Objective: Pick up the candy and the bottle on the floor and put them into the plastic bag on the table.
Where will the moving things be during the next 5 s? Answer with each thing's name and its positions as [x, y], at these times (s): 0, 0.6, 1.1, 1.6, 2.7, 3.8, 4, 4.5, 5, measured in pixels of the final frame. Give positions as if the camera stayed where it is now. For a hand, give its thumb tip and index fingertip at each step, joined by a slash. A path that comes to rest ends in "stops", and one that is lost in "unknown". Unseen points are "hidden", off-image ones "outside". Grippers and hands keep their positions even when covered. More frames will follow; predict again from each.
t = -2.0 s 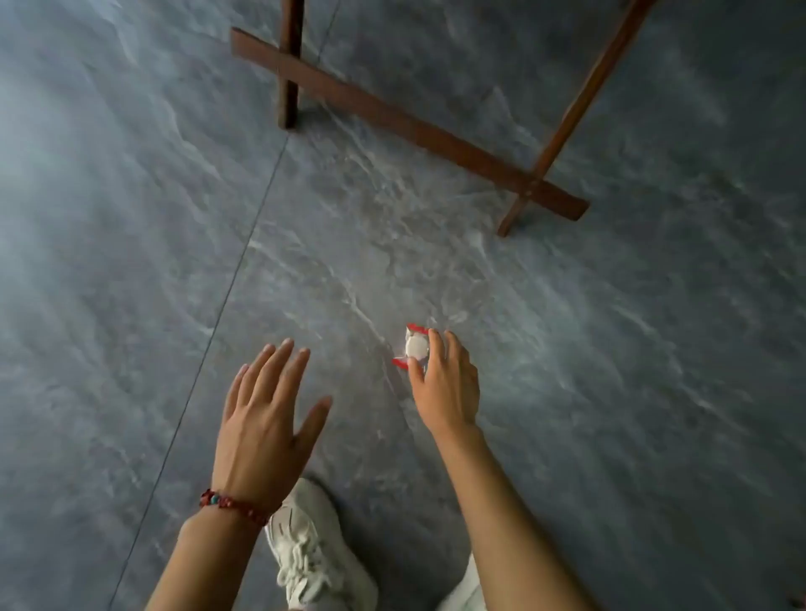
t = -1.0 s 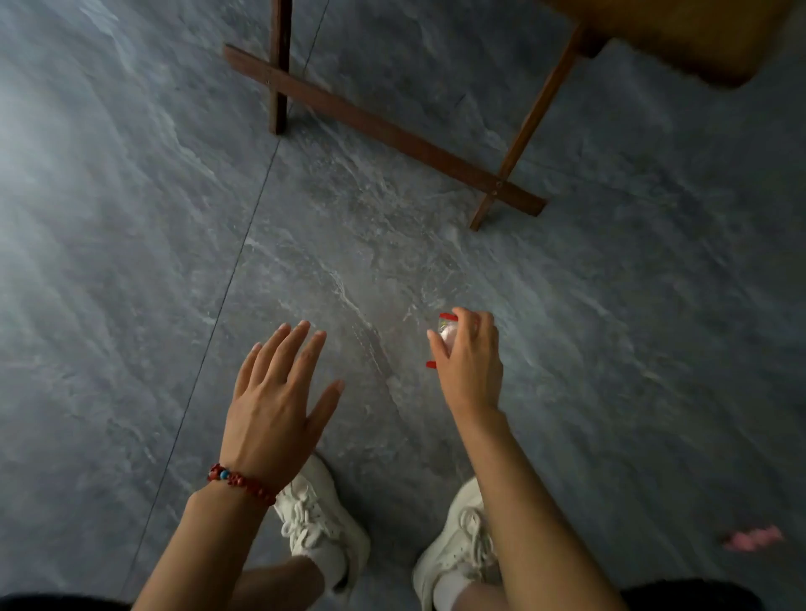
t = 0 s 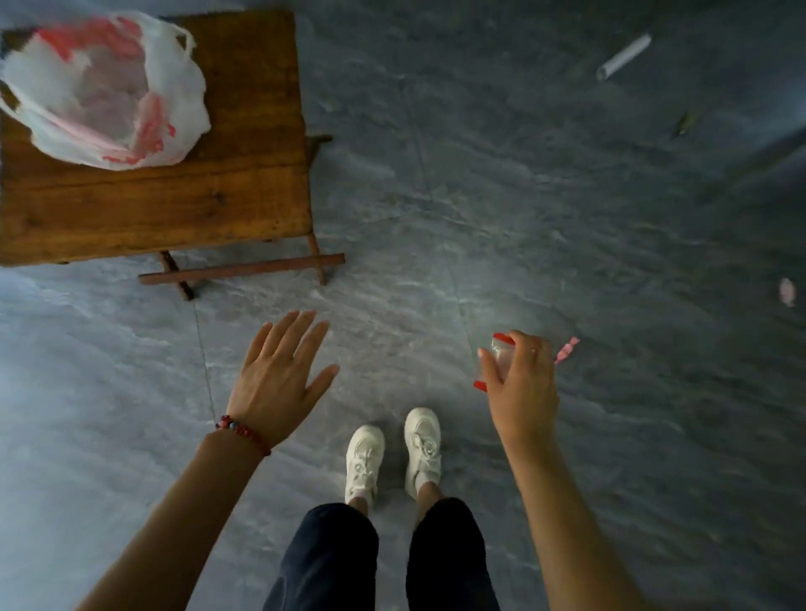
white candy in clear red-edged wrapper: [500, 360] [774, 449] [761, 434] [655, 412] [621, 411] outside outside [785, 155] outside
coral pink candy with dark lettering: [567, 349] [567, 349] [567, 349] [567, 349] [572, 357] [748, 332] [718, 302] [595, 125] outside
left hand: [340, 355]/[319, 330] [668, 368]/[604, 333] [696, 363]/[668, 338] [591, 354]/[589, 336] [574, 361]/[571, 355] [774, 341]/[743, 320] [746, 310]/[713, 289] [619, 135]/[596, 112] outside
right hand: [479, 351]/[504, 337] [757, 433]/[783, 428] [751, 418]/[767, 419] [654, 400]/[660, 400] [617, 400]/[627, 400] outside outside [766, 144]/[781, 126] outside

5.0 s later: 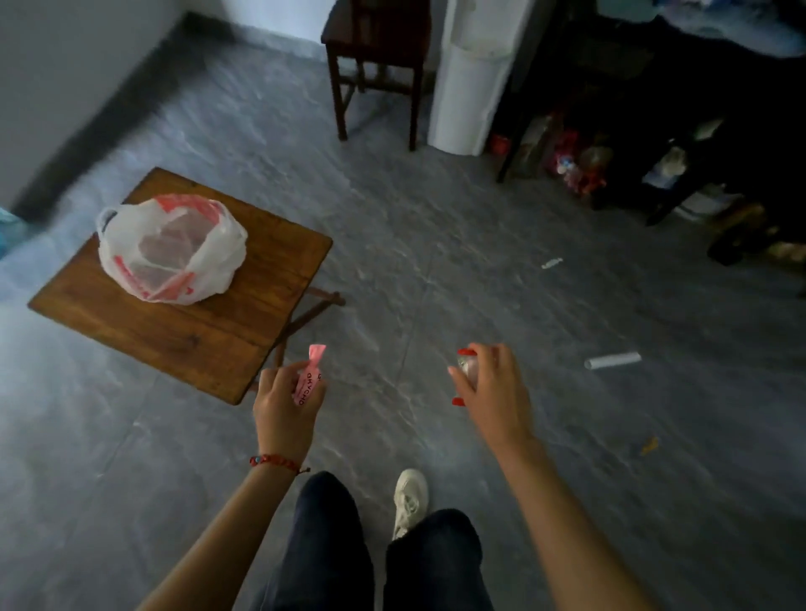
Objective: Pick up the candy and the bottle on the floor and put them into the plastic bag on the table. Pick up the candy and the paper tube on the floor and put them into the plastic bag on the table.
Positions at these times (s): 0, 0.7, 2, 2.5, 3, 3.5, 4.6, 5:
white candy in clear red-edged wrapper: [467, 374] [261, 201] [201, 204] [176, 216] [184, 244] [178, 239] [178, 239] hidden
coral pink candy with dark lettering: [307, 379] [132, 236] [177, 254] [168, 248] [168, 248] [168, 248] [168, 248] hidden
left hand: [324, 387]/[311, 368] [150, 235]/[130, 229] [178, 248]/[173, 254] [139, 221]/[137, 233] [110, 242]/[104, 258] [111, 233]/[103, 248] [303, 139]/[293, 149] [474, 147]/[461, 143]
right hand: [450, 369]/[466, 355] [242, 200]/[254, 185] [185, 208]/[190, 198] [159, 218]/[165, 208] [169, 246]/[178, 231] [154, 206]/[158, 193] [427, 162]/[451, 171] [589, 195]/[603, 209]

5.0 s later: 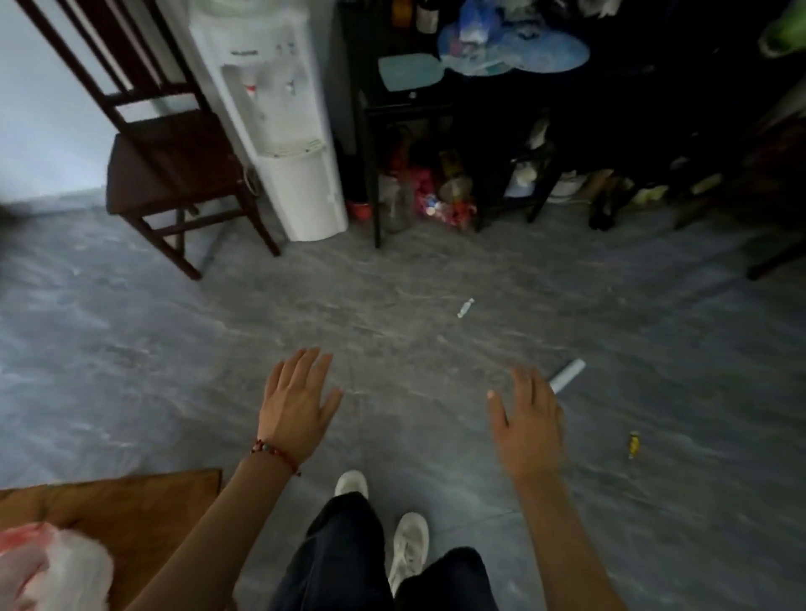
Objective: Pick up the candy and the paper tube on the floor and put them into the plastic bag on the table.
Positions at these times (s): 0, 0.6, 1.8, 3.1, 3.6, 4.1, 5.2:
light blue candy with gold ends: [466, 307] [466, 307] [466, 307] [553, 296] [662, 337] [692, 367] [627, 405]
left hand: [338, 387]/[324, 366] [446, 214]/[430, 216] [453, 283]/[445, 280] [512, 265]/[502, 262] [623, 279]/[611, 278] [661, 314]/[649, 313] [576, 380]/[582, 364]
right hand: [493, 389]/[514, 378] [537, 248]/[552, 254] [471, 299]/[480, 295] [547, 291]/[556, 291] [654, 328]/[668, 332] [685, 356]/[700, 362] [626, 398]/[631, 399]

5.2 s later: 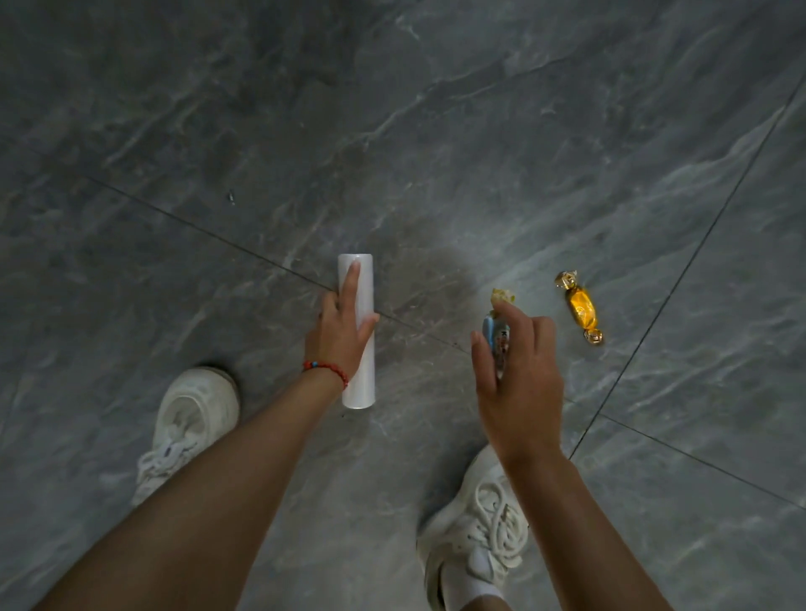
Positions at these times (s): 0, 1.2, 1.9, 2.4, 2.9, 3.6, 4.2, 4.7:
light blue candy with gold ends: [496, 333] hidden hidden hidden hidden hidden hidden outside

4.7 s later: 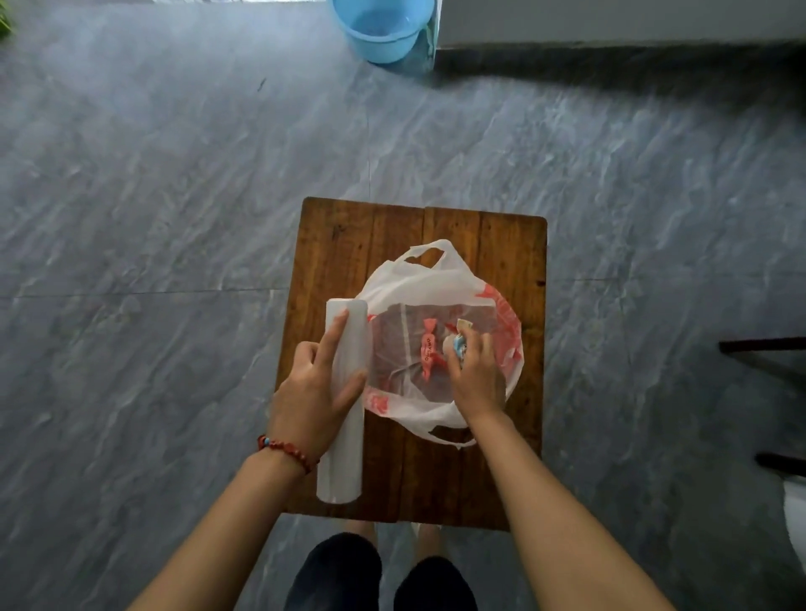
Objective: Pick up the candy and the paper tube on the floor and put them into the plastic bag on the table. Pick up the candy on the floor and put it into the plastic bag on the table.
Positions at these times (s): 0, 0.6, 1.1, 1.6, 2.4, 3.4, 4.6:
light blue candy with gold ends: [460, 345] [462, 348] [476, 357] [476, 357] [476, 357] hidden hidden
white paper tube: [343, 399] [380, 394] [435, 371] [433, 362] [427, 365] [427, 365] hidden
left hand: [370, 369]/[338, 308] [405, 367]/[393, 307] [469, 348]/[467, 299] [461, 342]/[460, 303] [462, 420]/[435, 374] outside outside
right hand: [447, 341]/[458, 322] [454, 345]/[463, 334] [537, 362]/[548, 346] [526, 371]/[539, 354] [560, 450]/[575, 421] outside outside

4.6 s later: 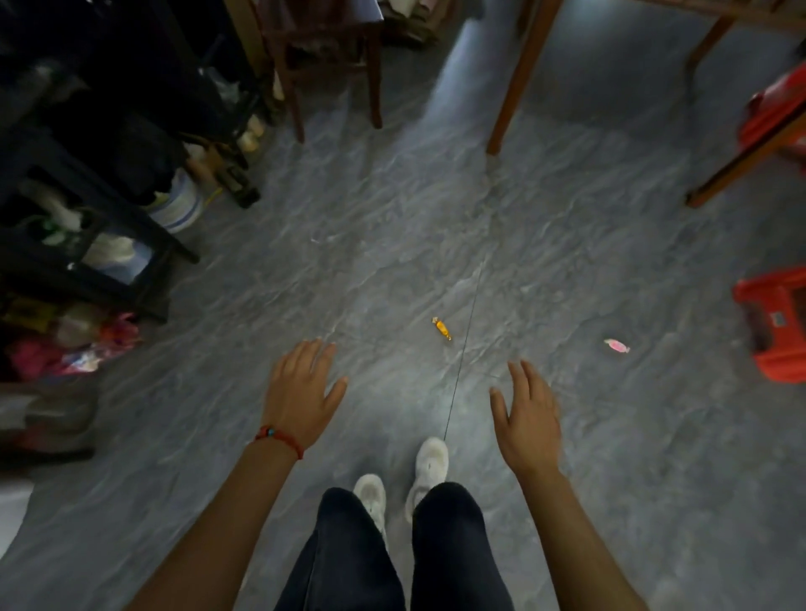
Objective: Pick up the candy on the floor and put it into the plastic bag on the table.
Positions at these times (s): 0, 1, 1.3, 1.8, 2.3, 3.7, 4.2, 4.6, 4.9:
gold foil candy: [442, 329] [442, 329] [442, 329] [438, 327] [454, 315] [767, 340] outside [805, 340] [759, 360]
left hand: [347, 366]/[326, 361] [415, 268]/[402, 267] [404, 296]/[394, 294] [404, 312]/[397, 307] [410, 301]/[401, 299] [670, 224]/[639, 223] [795, 229]/[763, 226] [775, 257]/[768, 255] [726, 302]/[724, 300]
right hand: [494, 387]/[510, 365] [459, 300]/[465, 290] [442, 318]/[447, 310] [437, 334]/[442, 325] [448, 317]/[455, 311] [759, 332]/[770, 340] outside [797, 332]/outside [755, 354]/[763, 363]

